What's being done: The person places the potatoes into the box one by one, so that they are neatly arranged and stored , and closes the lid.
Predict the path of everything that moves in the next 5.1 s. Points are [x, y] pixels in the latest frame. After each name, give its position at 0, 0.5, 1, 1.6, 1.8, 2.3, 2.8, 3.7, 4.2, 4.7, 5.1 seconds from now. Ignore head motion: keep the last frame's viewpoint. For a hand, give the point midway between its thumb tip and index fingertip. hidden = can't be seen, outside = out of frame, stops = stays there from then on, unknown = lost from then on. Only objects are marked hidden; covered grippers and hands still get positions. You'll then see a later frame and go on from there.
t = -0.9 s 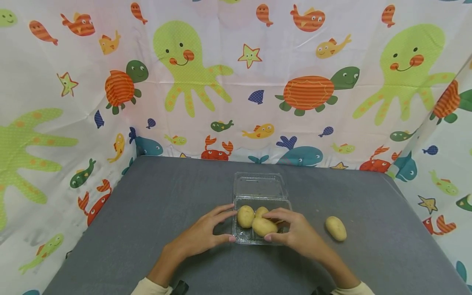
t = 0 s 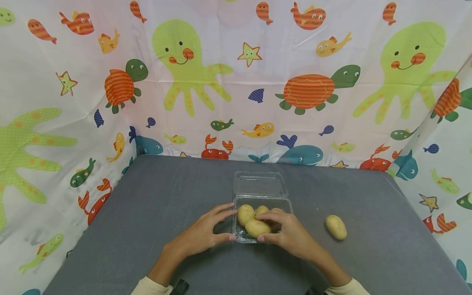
right hand: [257, 226] [253, 227] [249, 226] [249, 228] [249, 227] [249, 226] [250, 227] [252, 227] [255, 226] [261, 223] [270, 221]

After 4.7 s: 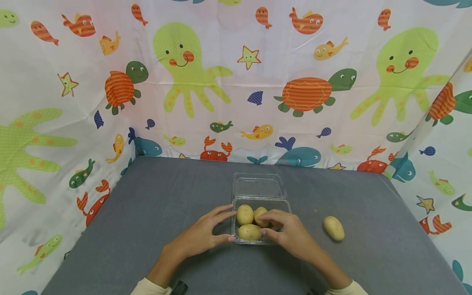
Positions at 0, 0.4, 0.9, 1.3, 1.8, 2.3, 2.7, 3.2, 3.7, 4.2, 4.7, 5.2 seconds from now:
right hand: [260, 224] [269, 222] [277, 219] [282, 218] [289, 217] [299, 215] [307, 214] [317, 214] [326, 214] [330, 214] [332, 218] [333, 220]

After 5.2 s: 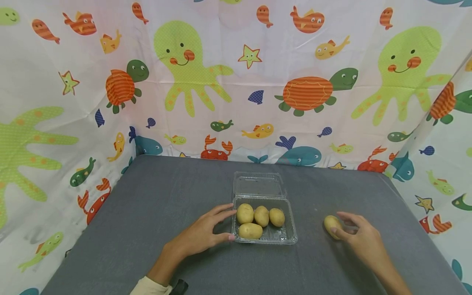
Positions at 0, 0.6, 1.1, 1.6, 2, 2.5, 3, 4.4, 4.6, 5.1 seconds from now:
oblong yellow potato: [333, 227] [334, 226] [333, 226] [333, 226] [333, 226] [333, 226] [333, 226] [327, 222] [325, 221] [321, 219]
right hand: [333, 219] [333, 222] [335, 223] [331, 222] [331, 222] [331, 223] [331, 223] [324, 220] [322, 219] [318, 218]

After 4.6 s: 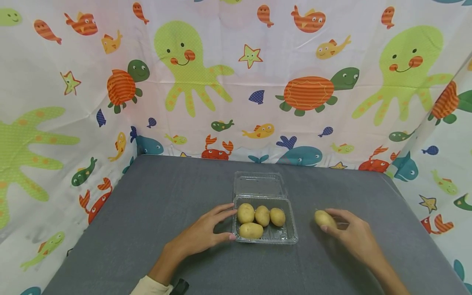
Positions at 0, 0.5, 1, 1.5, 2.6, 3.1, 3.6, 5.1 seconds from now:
oblong yellow potato: [325, 220] [321, 219] [318, 218] [314, 217] [298, 221] [292, 223] [287, 223] [280, 227]
right hand: [323, 218] [319, 217] [315, 216] [311, 215] [296, 219] [289, 222] [287, 222] [279, 225]

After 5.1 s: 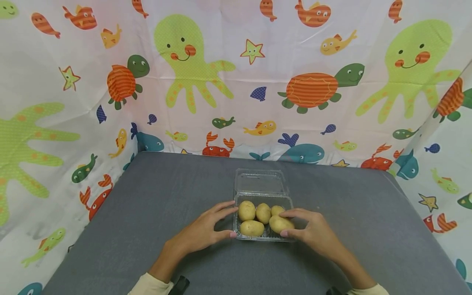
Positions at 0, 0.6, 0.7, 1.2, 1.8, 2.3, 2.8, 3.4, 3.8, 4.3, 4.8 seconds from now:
right hand: [281, 224] [279, 225] [279, 225] [278, 226] [276, 227] [275, 227] [276, 226] [280, 218] [281, 208] [283, 191] [288, 179]

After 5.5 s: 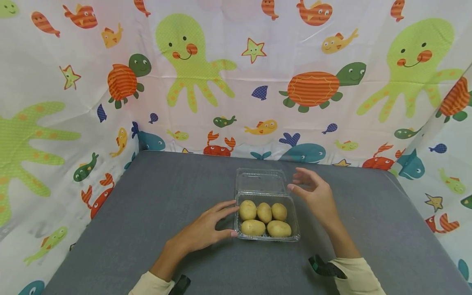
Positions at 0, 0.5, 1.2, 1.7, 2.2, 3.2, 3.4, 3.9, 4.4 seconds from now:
clear plastic hinged box lid: [261, 181] [261, 181] [261, 181] [262, 180] [262, 176] [266, 172] [267, 172] [268, 175] [268, 179]
right hand: [293, 176] [291, 181] [289, 186] [288, 187] [289, 185] [297, 180] [298, 179] [300, 180] [302, 181]

